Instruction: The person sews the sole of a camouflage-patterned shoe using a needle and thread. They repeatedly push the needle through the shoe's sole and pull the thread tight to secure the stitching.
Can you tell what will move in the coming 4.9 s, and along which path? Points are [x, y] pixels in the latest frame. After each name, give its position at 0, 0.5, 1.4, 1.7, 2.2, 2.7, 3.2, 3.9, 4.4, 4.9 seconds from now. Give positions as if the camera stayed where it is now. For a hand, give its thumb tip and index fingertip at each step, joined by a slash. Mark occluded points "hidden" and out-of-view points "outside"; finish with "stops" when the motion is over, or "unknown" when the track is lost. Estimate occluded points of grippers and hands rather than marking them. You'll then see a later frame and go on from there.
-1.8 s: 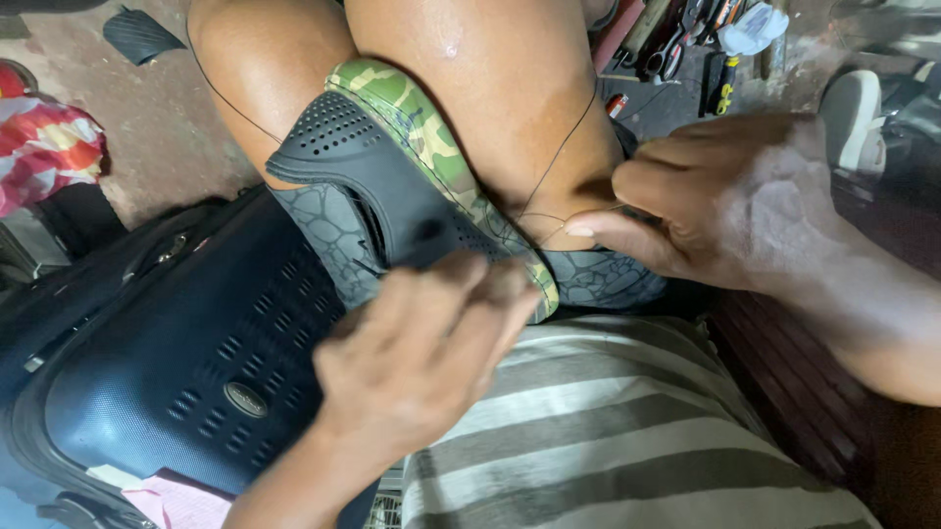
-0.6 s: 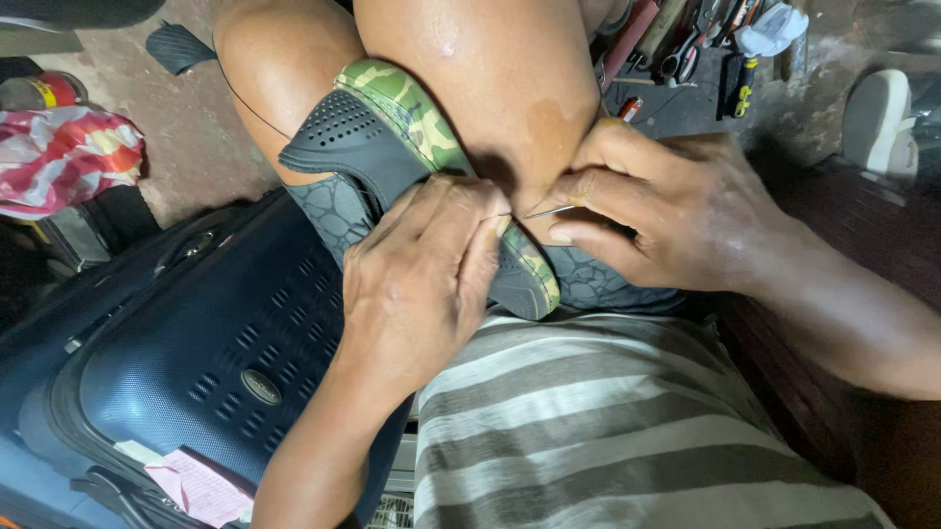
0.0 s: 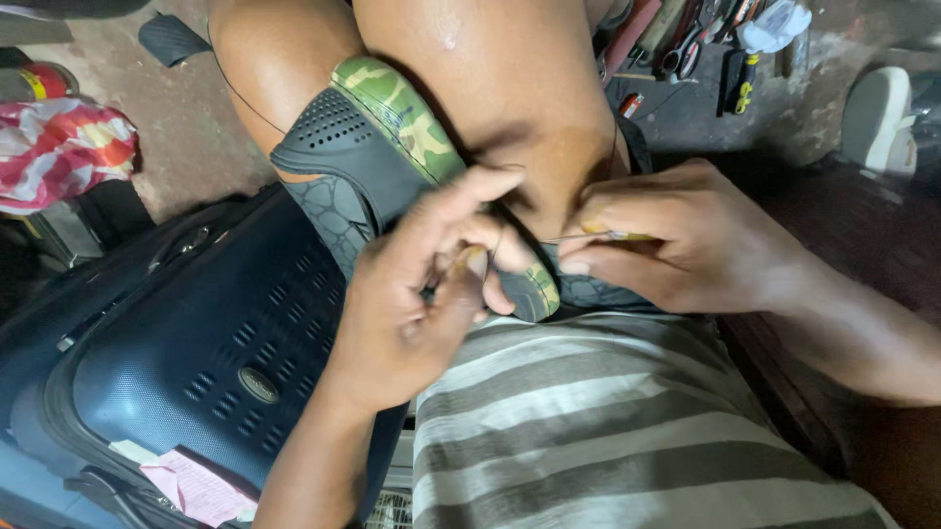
dark gray shoe with camouflage sole: [409, 173] [417, 180] [425, 187] [433, 183] [434, 187] [440, 185] [434, 180] [434, 179] [425, 183] [411, 180]
yellow-handled sewing awl: [600, 235] [582, 238] [552, 242] [546, 234] [550, 231] [556, 229] [548, 232] [541, 232] [568, 249] [550, 240]
black sewing thread: [503, 235] [558, 161] [550, 134] [553, 136] [556, 127] [544, 133] [558, 133] [556, 134] [548, 153] [548, 153]
left hand: [482, 263]/[498, 173] [551, 288]/[470, 128] [390, 236]/[379, 207] [400, 236]/[378, 231] [353, 224]/[325, 180] [267, 223]/[292, 241] [325, 229]/[233, 262] [383, 237]/[369, 216] [393, 246]/[395, 229] [398, 250]/[415, 230]
right hand: [572, 261]/[570, 248] [645, 114]/[650, 109] [511, 291]/[503, 204] [487, 282]/[492, 200] [492, 284]/[498, 204] [496, 281]/[503, 200] [485, 280]/[493, 204] [483, 286]/[490, 195] [543, 301]/[533, 201] [538, 260]/[561, 240]

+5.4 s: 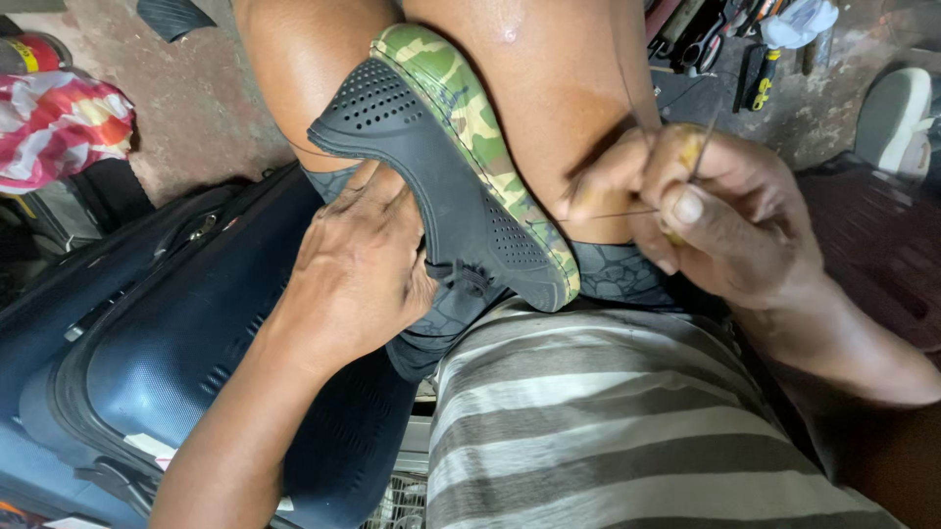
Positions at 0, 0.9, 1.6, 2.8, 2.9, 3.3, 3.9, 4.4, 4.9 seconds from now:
dark gray shoe with camouflage sole: [448, 162] [434, 168] [444, 171] [444, 169] [443, 165] [449, 159] [475, 177] [506, 192] [472, 181]
yellow-handled sewing awl: [691, 179] [577, 203] [734, 171] [563, 233] [562, 231] [573, 227] [590, 221] [614, 231] [581, 224]
black sewing thread: [606, 216] [530, 137] [578, 199] [528, 148] [528, 148] [528, 148] [547, 145] [565, 124] [529, 142]
left hand: [412, 263]/[408, 220] [444, 254]/[424, 222] [384, 245]/[413, 194] [476, 243]/[480, 221] [480, 241]/[483, 221] [488, 235]/[486, 216] [413, 320]/[415, 317] [394, 306]/[378, 225] [294, 260]/[320, 280]
right hand: [675, 194]/[665, 231] [538, 213]/[552, 231] [743, 107]/[705, 151] [587, 234]/[549, 213] [588, 237]/[548, 214] [557, 228]/[548, 210] [568, 227]/[575, 219] [569, 247]/[571, 232] [564, 239]/[559, 218]

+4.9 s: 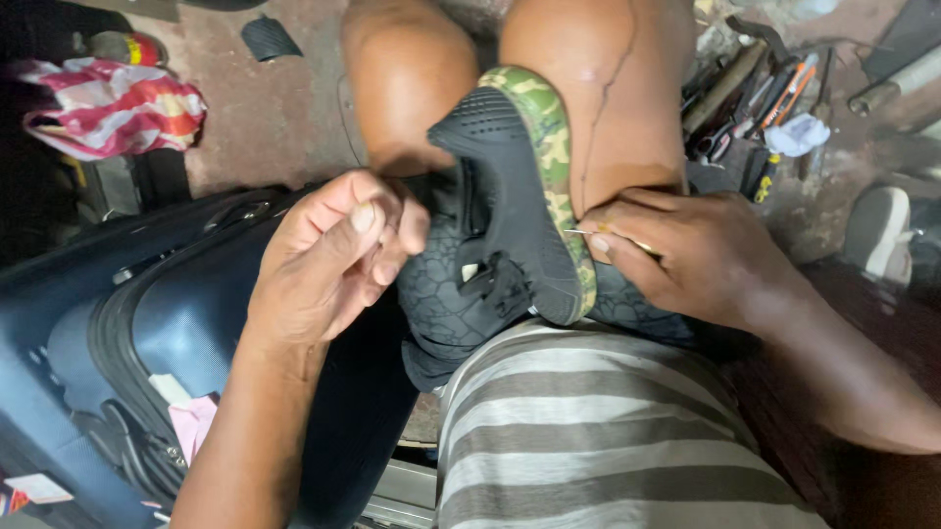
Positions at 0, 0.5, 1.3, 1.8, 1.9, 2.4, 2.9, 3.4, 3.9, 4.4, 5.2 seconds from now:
dark gray shoe with camouflage sole: [522, 191] [512, 185] [494, 181] [497, 177] [507, 185] [502, 176] [501, 181] [512, 163] [510, 163] [502, 171] [494, 181]
yellow-handled sewing awl: [615, 237] [595, 241] [572, 241] hidden hidden hidden [584, 234] [610, 243] [638, 252] [670, 263] hidden
black sewing thread: [590, 147] [581, 167] [569, 173] [567, 163] [570, 167] [560, 153] [562, 189] [577, 232] [560, 166] [584, 239] [603, 152]
left hand: [381, 210]/[395, 234] [478, 216]/[478, 229] [496, 241]/[508, 228] [481, 244]/[488, 236] [481, 245]/[492, 235] [481, 243]/[481, 241] [480, 246]/[481, 242] [542, 256]/[528, 229] [581, 242]/[580, 224] [537, 261]/[562, 198] [594, 292]/[588, 163]
right hand: [599, 247]/[595, 231] [591, 250]/[595, 237] [577, 253]/[585, 232] [588, 242]/[601, 238] [574, 249]/[602, 236] [589, 230]/[601, 228] [589, 257]/[627, 224] [650, 249]/[677, 236] [595, 269]/[598, 234] [619, 283]/[615, 275] [691, 206]/[688, 190]

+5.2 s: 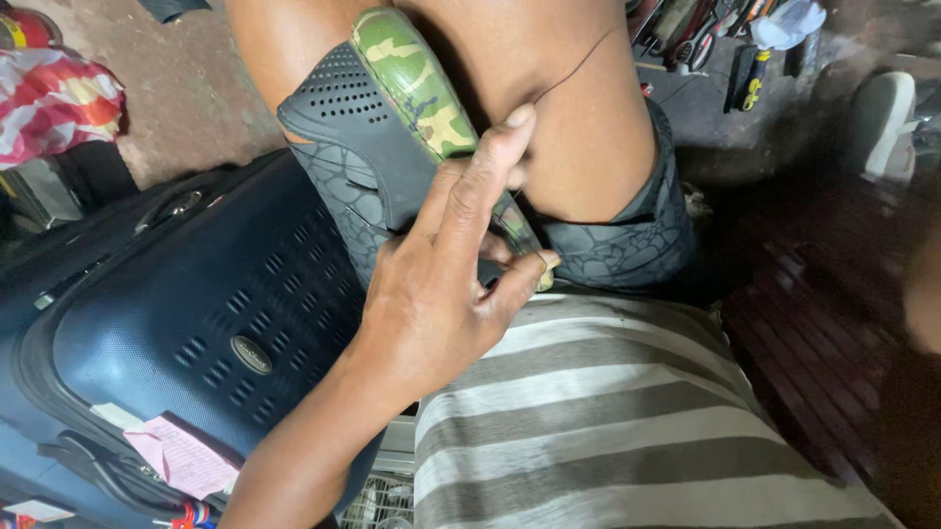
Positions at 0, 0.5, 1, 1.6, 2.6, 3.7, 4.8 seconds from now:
dark gray shoe with camouflage sole: [412, 144] [408, 153] [430, 157] [434, 159] [430, 142] [428, 119] [427, 135]
yellow-handled sewing awl: hidden hidden [590, 215] [559, 215] [549, 208] [563, 176] [698, 161]
black sewing thread: [566, 79] [538, 114] [521, 141] [553, 105] [554, 92] [574, 84] [577, 185]
left hand: [551, 263]/[513, 111] [534, 247]/[473, 95] [329, 212]/[309, 143] [372, 226]/[353, 218] [31, 134]/[1, 175] [399, 211]/[410, 194] [398, 203]/[400, 185]
right hand: [666, 138]/[663, 118] [658, 172]/[645, 137] [565, 236]/[537, 174] [497, 253]/[504, 171] [496, 248]/[501, 167] [527, 243]/[542, 145] [643, 176]/[648, 189]

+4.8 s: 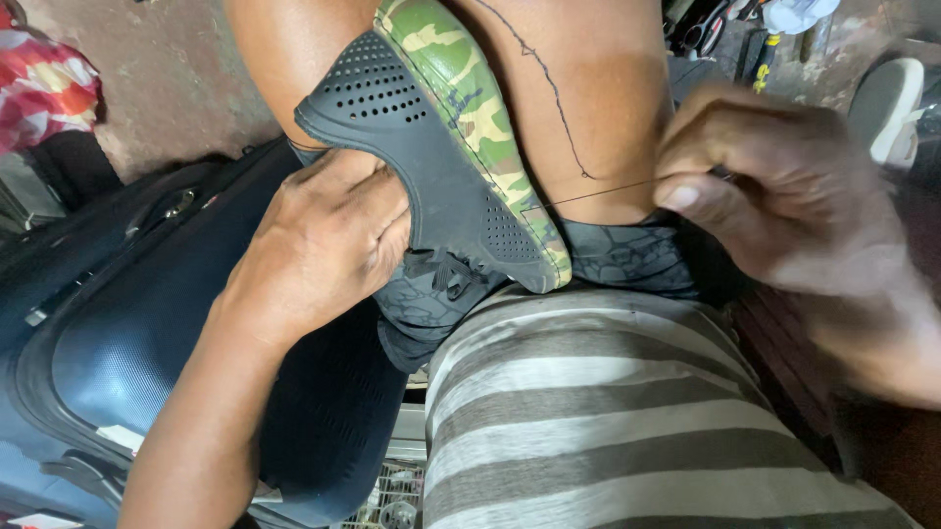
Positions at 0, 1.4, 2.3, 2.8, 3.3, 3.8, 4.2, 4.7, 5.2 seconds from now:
dark gray shoe with camouflage sole: [438, 147] [437, 136] [451, 146] [453, 148] [456, 128] [462, 144] [476, 138] [470, 138] [457, 144]
yellow-handled sewing awl: [720, 173] [734, 140] [580, 215] [571, 220] [582, 214] [593, 206] [607, 192] [594, 195] [549, 202]
black sewing thread: [591, 194] [569, 140] [622, 145] [622, 145] [622, 145] [650, 121] [648, 111] [644, 106] [618, 120]
left hand: [405, 214]/[408, 197] [385, 244]/[411, 187] [479, 227]/[484, 201] [486, 229]/[491, 211] [491, 214]/[493, 198] [310, 197]/[290, 168] [358, 238]/[336, 234] [406, 166]/[413, 190] [428, 206]/[438, 203]
right hand: [664, 189]/[667, 199] [667, 140]/[654, 167] [588, 221]/[557, 198] [593, 229]/[559, 201] [557, 204]/[545, 173] [575, 212]/[579, 196] [580, 202]/[578, 185] [570, 209]/[574, 187] [549, 225]/[568, 187]

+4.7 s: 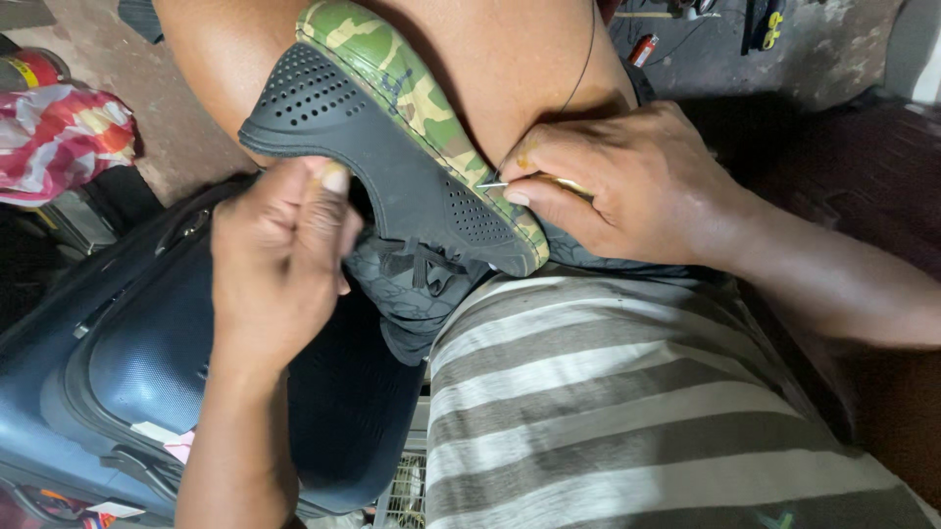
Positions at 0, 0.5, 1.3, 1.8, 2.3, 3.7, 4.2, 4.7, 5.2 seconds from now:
dark gray shoe with camouflage sole: [400, 140] [397, 146] [413, 150] [427, 159] [378, 165] [391, 168] [384, 174] [391, 193] [399, 173]
yellow-handled sewing awl: [541, 182] [501, 193] [524, 180] [539, 172] hidden [506, 234] [534, 227] [572, 218] [538, 213]
black sewing thread: [576, 85] [561, 102] [559, 70] [554, 97] [525, 143] [574, 73] [566, 136] [516, 193] [582, 112]
left hand: [344, 173]/[360, 196] [383, 208]/[392, 205] [396, 215]/[392, 211] [408, 215]/[405, 217] [438, 267]/[395, 246] [534, 264]/[456, 153] [528, 271]/[416, 150] [306, 231]/[243, 179] [332, 235]/[305, 240]
right hand: [517, 199]/[522, 176] [506, 217]/[518, 176] [538, 213]/[524, 188] [530, 207]/[618, 160] [564, 199]/[620, 164] [531, 252]/[539, 237] [755, 86]/[724, 33] [529, 243]/[492, 168] [477, 256]/[469, 165]

